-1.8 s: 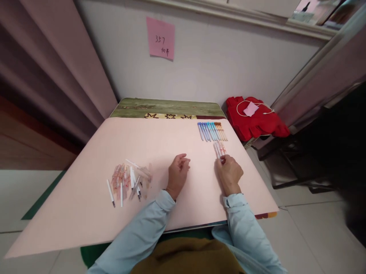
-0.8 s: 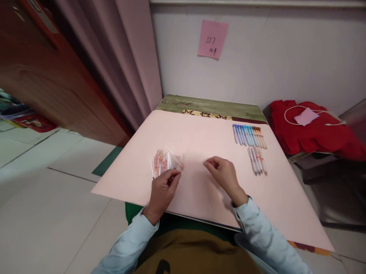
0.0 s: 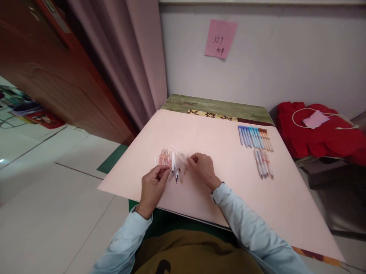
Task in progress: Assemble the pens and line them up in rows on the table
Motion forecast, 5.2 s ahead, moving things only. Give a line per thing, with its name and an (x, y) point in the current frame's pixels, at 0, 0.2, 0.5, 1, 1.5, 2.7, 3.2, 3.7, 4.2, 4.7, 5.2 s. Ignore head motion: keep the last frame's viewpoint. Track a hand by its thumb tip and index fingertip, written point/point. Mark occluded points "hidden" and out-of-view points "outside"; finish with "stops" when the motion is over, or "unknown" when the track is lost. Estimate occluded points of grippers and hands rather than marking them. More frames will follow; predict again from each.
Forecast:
white pen refill: (177, 151) (178, 145) (181, 146) (195, 156) (205, 149) (208, 148) (231, 142) (225, 142) (234, 140) (235, 141) (234, 143)
translucent pen grip section: (185, 158) (189, 158) (193, 163) (203, 163) (207, 160) (209, 159) (233, 150) (230, 150) (232, 148) (232, 148) (232, 152)
pink patterned pen barrel: hidden hidden hidden hidden hidden (173, 138) (214, 131) (214, 129) (217, 129) (221, 140) (212, 146)
left hand: (170, 171)/(170, 169) (171, 162)/(170, 160) (178, 143)/(182, 144) (198, 149)/(199, 151) (154, 151)/(152, 149) (178, 145)/(175, 141) (218, 133)/(218, 133) (219, 132)/(218, 132) (220, 132)/(218, 131) (223, 145)/(223, 144) (215, 146)/(214, 147)
right hand: (190, 159)/(190, 163) (193, 157)/(193, 162) (197, 163)/(196, 169) (204, 163)/(198, 164) (210, 159)/(203, 157) (211, 157)/(206, 156) (234, 148)/(230, 149) (229, 149)/(227, 149) (235, 144)/(229, 145) (234, 148)/(233, 149) (233, 150)/(232, 151)

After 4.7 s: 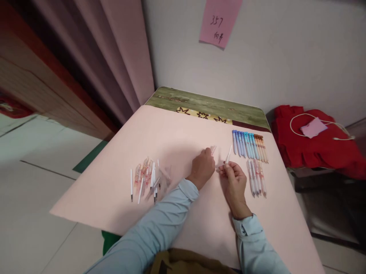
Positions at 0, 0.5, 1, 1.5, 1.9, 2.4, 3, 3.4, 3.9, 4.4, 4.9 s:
white pen refill: (229, 155) (227, 158) (226, 159) (222, 160) (220, 160) (203, 161) (199, 164) (201, 167) hidden hidden hidden
translucent pen grip section: (225, 164) (224, 168) (224, 170) (221, 171) (219, 169) (206, 174) (206, 176) (206, 178) (211, 179) (207, 178) (207, 178)
pink patterned pen barrel: (213, 151) (201, 158) (189, 166) stops
clear pen barrel: hidden hidden hidden (153, 187) (156, 184) (180, 140) (184, 142) (191, 152) (195, 154) stops
left hand: (214, 158)/(214, 156) (205, 158)/(204, 159) (189, 182)/(187, 178) (150, 190)/(148, 194) (154, 190)/(150, 194) (183, 140)/(183, 145) (191, 143)/(188, 146) (198, 153)/(192, 155) (202, 159)/(199, 157) stops
right hand: (226, 165)/(226, 165) (225, 167)/(225, 166) (225, 169)/(223, 168) (221, 170)/(221, 168) (220, 169)/(219, 167) (208, 171)/(202, 171) (205, 179)/(203, 177) (206, 182)/(206, 176) (209, 182)/(213, 182) (211, 180)/(207, 183) (215, 179)/(204, 182)

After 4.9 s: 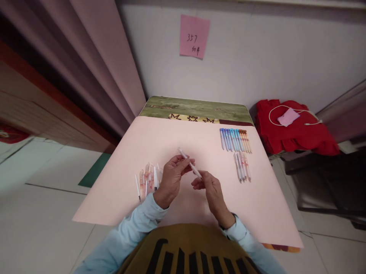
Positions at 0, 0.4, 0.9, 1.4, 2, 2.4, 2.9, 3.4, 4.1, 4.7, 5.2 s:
translucent pen grip section: (197, 173) (198, 173) (195, 170) (197, 175) (195, 175) (193, 176) (241, 172) (250, 171) hidden hidden hidden
clear pen barrel: (184, 155) (185, 156) (179, 154) (185, 157) (183, 156) (187, 159) (238, 158) (248, 158) hidden hidden hidden
left hand: (191, 159)/(188, 158) (192, 160)/(189, 159) (185, 156)/(184, 157) (191, 161)/(189, 160) (189, 159)/(187, 160) (192, 163)/(189, 163) (197, 173)/(194, 172) (192, 180)/(191, 178) (158, 188)/(157, 190) (130, 189)/(130, 191) (139, 187)/(135, 193)
right hand: (202, 173)/(196, 176) (200, 174)/(196, 179) (201, 174)/(199, 176) (194, 178)/(197, 179) (208, 169)/(191, 182) (196, 176)/(194, 177) (241, 169)/(240, 170) (254, 171)/(253, 172) (221, 172)/(221, 171) (191, 183)/(189, 184) (191, 181)/(189, 182)

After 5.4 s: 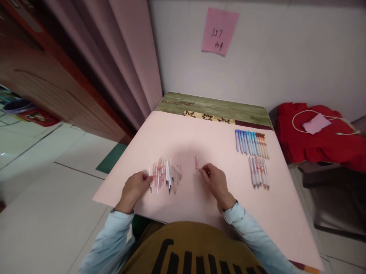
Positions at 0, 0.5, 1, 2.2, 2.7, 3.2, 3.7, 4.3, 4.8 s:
pink patterned pen barrel: (197, 163) (199, 163) (203, 163) (194, 165) hidden hidden hidden (199, 165) (191, 151)
white pen refill: (150, 178) (149, 178) (148, 174) (175, 151) (189, 147) (193, 149) (200, 152) (212, 155) (206, 157)
translucent pink pen grip section: hidden hidden hidden (193, 172) (200, 168) (201, 167) (204, 165) (213, 163) (213, 163)
left hand: (152, 177)/(148, 183) (151, 177)/(148, 182) (149, 174)/(147, 178) (179, 154)/(178, 154) (192, 150)/(189, 150) (196, 151)/(193, 151) (200, 153)/(198, 153) (200, 165)/(200, 168) (188, 151)/(185, 151)
right hand: (201, 170)/(202, 171) (199, 163)/(201, 169) (203, 167)/(203, 166) (195, 176)/(193, 173) (202, 172)/(199, 171) (203, 171)/(200, 169) (206, 169)/(203, 167) (216, 164)/(212, 161) (215, 165)/(211, 164)

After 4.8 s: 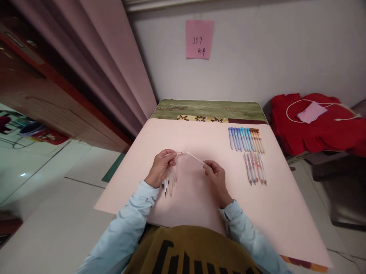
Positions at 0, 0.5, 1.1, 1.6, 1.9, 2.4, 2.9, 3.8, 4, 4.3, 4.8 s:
pink patterned pen barrel: (179, 154) (179, 155) (184, 151) (186, 152) (185, 152) (185, 153) (186, 152) (187, 154) (188, 154) (187, 155) (218, 155)
translucent pink pen grip section: (204, 164) (203, 165) (201, 163) (199, 163) (198, 164) (198, 165) (198, 165) (197, 166) (197, 166) (195, 168) (224, 168)
left hand: (178, 154)/(175, 154) (179, 154)/(176, 154) (188, 151)/(188, 153) (192, 153)/(192, 156) (192, 154)/(192, 156) (190, 153)/(191, 156) (192, 154)/(193, 157) (193, 156)/(194, 158) (193, 157)/(194, 159) (193, 157)/(193, 161) (195, 164)/(194, 163)
right hand: (206, 165)/(202, 164) (204, 166)/(201, 165) (201, 167)/(203, 165) (202, 165)/(201, 169) (202, 164)/(200, 166) (199, 167)/(200, 169) (201, 165)/(197, 172) (199, 168)/(198, 170) (197, 169)/(199, 172) (197, 170)/(197, 174) (227, 170)/(227, 172)

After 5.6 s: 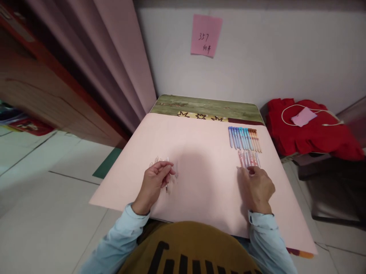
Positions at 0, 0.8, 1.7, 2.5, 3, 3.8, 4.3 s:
white pen refill: hidden hidden (167, 170) (183, 177) (173, 173) (155, 166) (176, 159)
translucent gray pen grip section: hidden (177, 170) (177, 170) (177, 170) (178, 167) (191, 169) (190, 172)
left hand: (171, 165)/(171, 165) (148, 182)/(146, 183) (150, 192)/(149, 192) (165, 185)/(165, 183) (170, 182)/(168, 183) (162, 167)/(163, 166) (184, 161)/(182, 160)
right hand: (245, 168)/(249, 169) (182, 173)/(182, 171) (170, 161)/(172, 157) (186, 165)/(186, 170) (178, 172)/(179, 162) (195, 174)/(190, 172) (192, 178)/(190, 175)

